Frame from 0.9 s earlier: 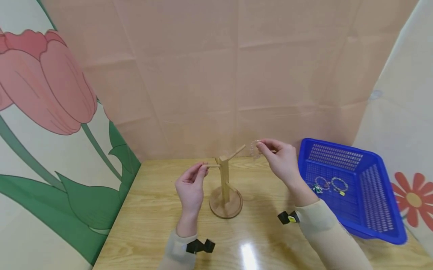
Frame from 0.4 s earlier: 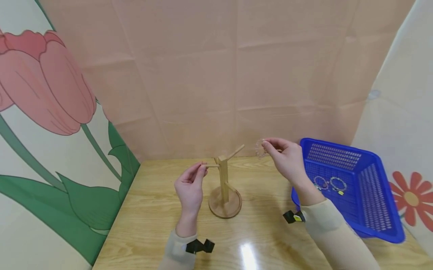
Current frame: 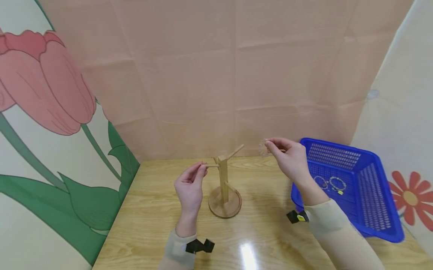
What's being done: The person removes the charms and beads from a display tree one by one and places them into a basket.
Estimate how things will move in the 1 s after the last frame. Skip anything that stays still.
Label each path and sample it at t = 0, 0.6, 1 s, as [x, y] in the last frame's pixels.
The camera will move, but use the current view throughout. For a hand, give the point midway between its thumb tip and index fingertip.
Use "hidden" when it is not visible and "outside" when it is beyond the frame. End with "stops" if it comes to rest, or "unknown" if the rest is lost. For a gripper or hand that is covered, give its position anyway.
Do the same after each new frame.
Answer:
pale pink beaded bracelet: [265, 148] [281, 149] hidden
right hand: [275, 141] [293, 143] unknown

